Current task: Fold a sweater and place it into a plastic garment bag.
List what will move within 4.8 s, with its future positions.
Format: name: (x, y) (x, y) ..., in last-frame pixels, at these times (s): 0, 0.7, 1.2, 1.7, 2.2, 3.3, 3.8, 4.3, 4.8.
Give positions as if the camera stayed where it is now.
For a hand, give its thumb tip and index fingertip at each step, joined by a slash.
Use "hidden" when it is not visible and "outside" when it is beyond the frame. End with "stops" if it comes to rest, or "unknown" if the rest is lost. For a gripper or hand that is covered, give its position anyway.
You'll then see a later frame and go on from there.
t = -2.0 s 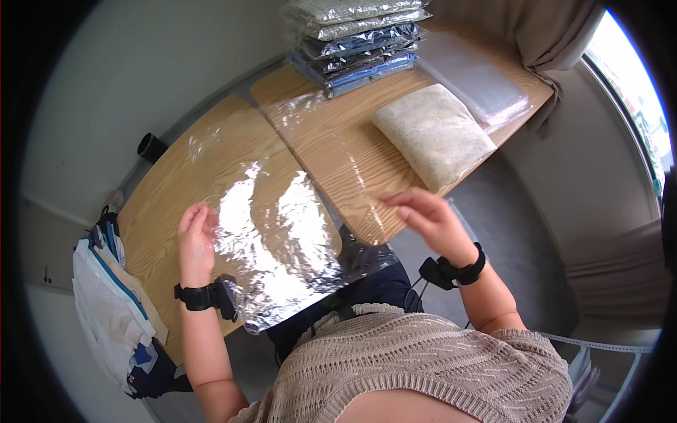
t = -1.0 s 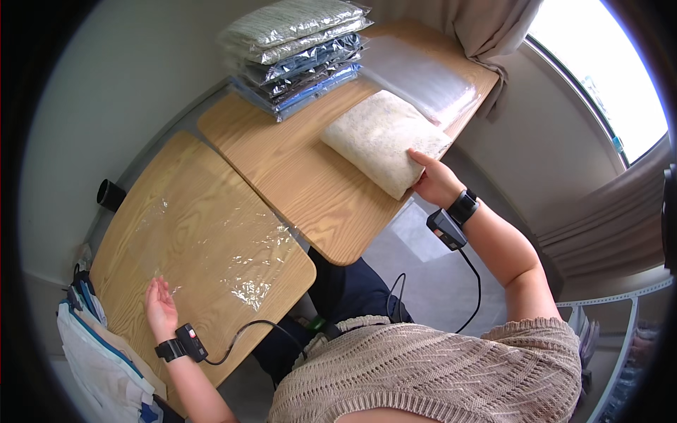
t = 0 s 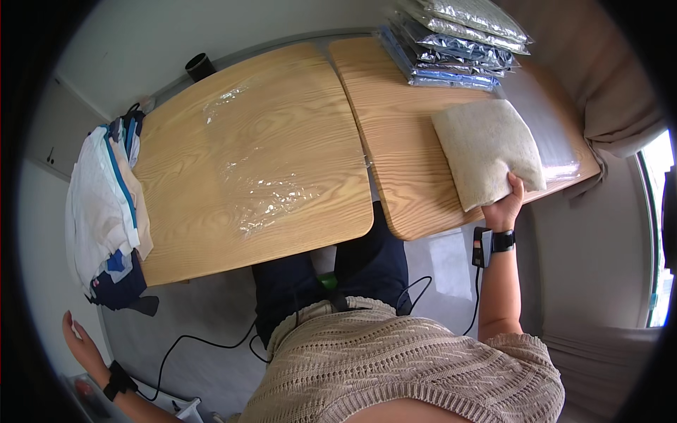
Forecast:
clear plastic garment bag: (280, 148) (269, 142) (268, 144) (261, 147) (254, 142) (238, 155) (251, 149) (251, 154) (244, 155)
folded cream sweater: (487, 151) (451, 195) (443, 192) (358, 208) (314, 227) (290, 186) (276, 179) (244, 151) (233, 125)
left hand: (72, 321)/(65, 312) (285, 239)/(291, 205) (260, 217)/(272, 189) (257, 212)/(274, 184) (251, 207)/(263, 169) (256, 236)/(263, 220) (311, 218)/(300, 195) (299, 260)/(277, 224) (283, 280)/(270, 252)
right hand: (510, 174)/(499, 159) (484, 234)/(484, 209) (489, 209)/(474, 197) (417, 237)/(399, 214) (369, 234)/(349, 222) (342, 190)/(320, 185) (316, 193)/(301, 179) (268, 166)/(256, 155) (241, 140)/(233, 137)

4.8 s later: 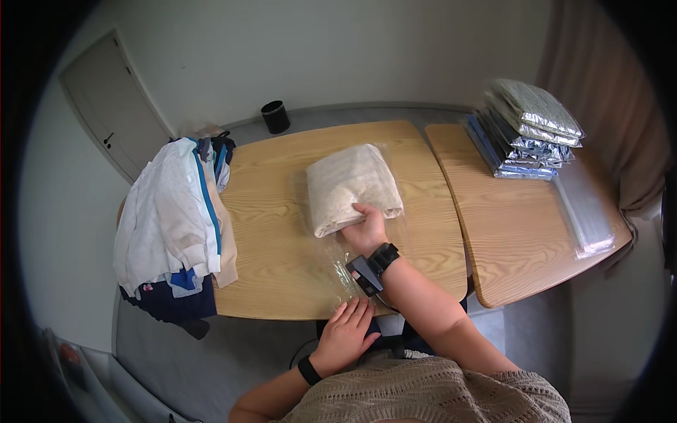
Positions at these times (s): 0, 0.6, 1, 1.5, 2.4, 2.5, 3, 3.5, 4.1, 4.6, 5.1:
clear plastic garment bag: (358, 217) (354, 221) (354, 219) (351, 221) (355, 226) (355, 226) (372, 260) (370, 259) (355, 187) (360, 144) (352, 218)
folded cream sweater: (353, 188) (347, 192) (346, 191) (345, 193) (345, 192) (345, 192) (361, 225) (361, 229) (367, 234) (358, 180) (313, 227)
left hand: (378, 334)/(371, 307) (372, 333)/(371, 305) (367, 331)/(369, 305) (306, 287)/(311, 290) (321, 257)/(321, 270) (321, 258)/(320, 271) (299, 294)/(300, 306) (316, 302)/(332, 287) (254, 138)/(273, 156) (255, 131)/(273, 143) (343, 116)/(337, 129)
right hand: (355, 203)/(342, 197) (354, 207)/(346, 209) (364, 200)/(356, 202) (371, 246)/(380, 220) (396, 213)/(409, 229) (397, 218)/(408, 230) (447, 262)/(454, 275) (447, 275)/(434, 265) (468, 111)/(449, 121) (468, 117)/(448, 134) (407, 289)/(384, 290)

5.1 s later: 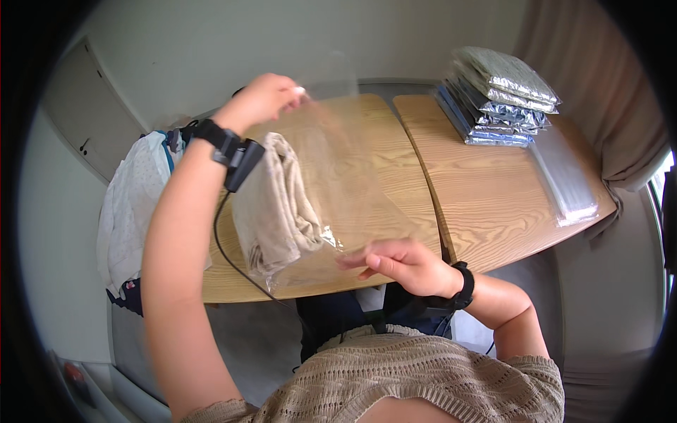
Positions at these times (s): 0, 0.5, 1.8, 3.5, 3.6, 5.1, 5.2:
clear plastic garment bag: (312, 190) (362, 232) (329, 229) (317, 243) (321, 242) (337, 239) (347, 241)
folded cream sweater: (275, 203) (331, 217) (313, 221) (299, 223) (300, 223) (312, 219) (312, 219)
left hand: (298, 91)/(294, 105) (304, 190)/(309, 169) (279, 260)/(256, 236) (259, 266)/(247, 253) (266, 266)/(255, 249) (307, 304)/(307, 300) (274, 268)/(276, 257)
right hand: (372, 257)/(349, 261) (469, 241)/(461, 247) (341, 229)/(313, 208) (316, 282)/(284, 264) (319, 285)/(288, 270) (435, 295)/(420, 288) (455, 317)/(447, 314)

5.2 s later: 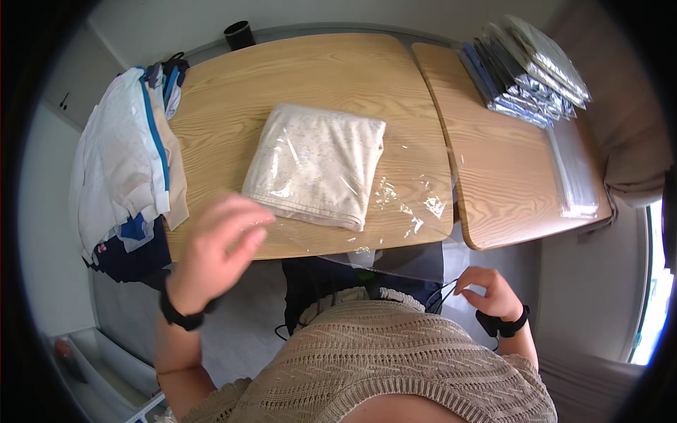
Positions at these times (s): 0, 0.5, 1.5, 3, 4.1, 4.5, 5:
clear plastic garment bag: (349, 196) (353, 188) (421, 43) (362, 62) (361, 199) (365, 198) (366, 199)
folded cream sweater: (317, 165) (326, 167) (389, 71) (348, 107) (358, 195) stops
left hand: (265, 231)/(270, 217) (384, 123)/(381, 115) outside/(285, 1) (233, 28)/(252, 39) (277, 235)/(294, 255) (280, 229)/(293, 254) (284, 230)/(297, 255)
right hand: (460, 295)/(451, 292) (396, 305)/(374, 281) (563, 84)/(542, 79) (480, 32)/(449, 51) (451, 225)/(434, 240) (458, 212)/(442, 236) (467, 232)/(467, 223)

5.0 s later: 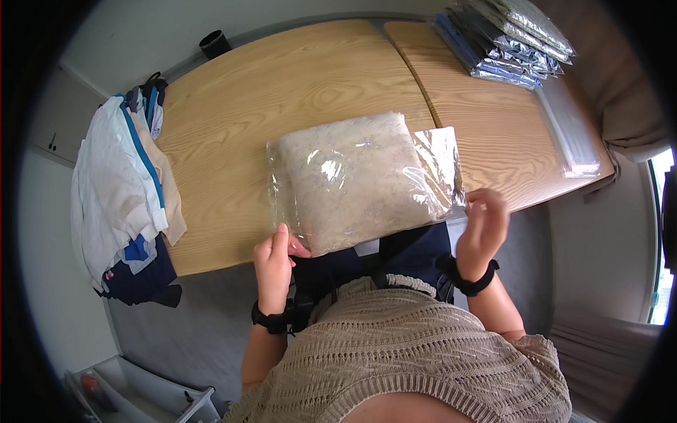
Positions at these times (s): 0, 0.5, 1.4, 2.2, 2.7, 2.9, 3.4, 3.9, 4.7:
clear plastic garment bag: (360, 182) (361, 177) (355, 180) (361, 178) (359, 175) (356, 180) (355, 175) (353, 173) (335, 117)
folded cream sweater: (352, 181) (353, 178) (349, 180) (352, 178) (350, 175) (349, 180) (350, 175) (351, 173) (332, 117)
left hand: (281, 225)/(298, 248) (285, 235)/(284, 227) unknown
right hand: (467, 202)/(466, 193) (363, 202)/(361, 168) (369, 214)/(361, 173) (360, 220)/(356, 177) (364, 207)/(359, 169) (364, 214)/(358, 176) (369, 212)/(363, 169) (415, 211)/(409, 183) (402, 126)/(404, 103)

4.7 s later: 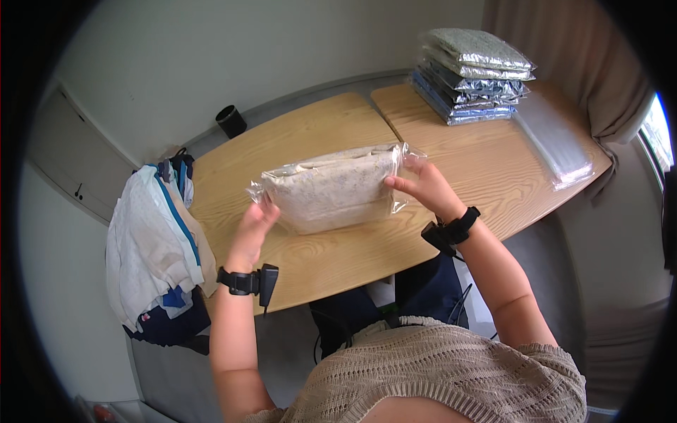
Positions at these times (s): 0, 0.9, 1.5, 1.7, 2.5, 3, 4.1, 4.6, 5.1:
clear plastic garment bag: (332, 188) (354, 235) stops
folded cream sweater: (330, 188) (355, 235) stops
left hand: (273, 208)/(278, 194) (269, 228)/(273, 231) (274, 215)/(276, 212) (285, 222)/(276, 206) (357, 276)/(349, 227) (356, 275)/(347, 224) unknown
right hand: (384, 188)/(386, 167) (402, 230)/(417, 189) (410, 238)/(417, 218) (423, 228)/(430, 213) (357, 256)/(357, 224) (357, 254)/(357, 222) (348, 260)/(350, 226) (370, 245)/(368, 211) (404, 190)/(410, 197)

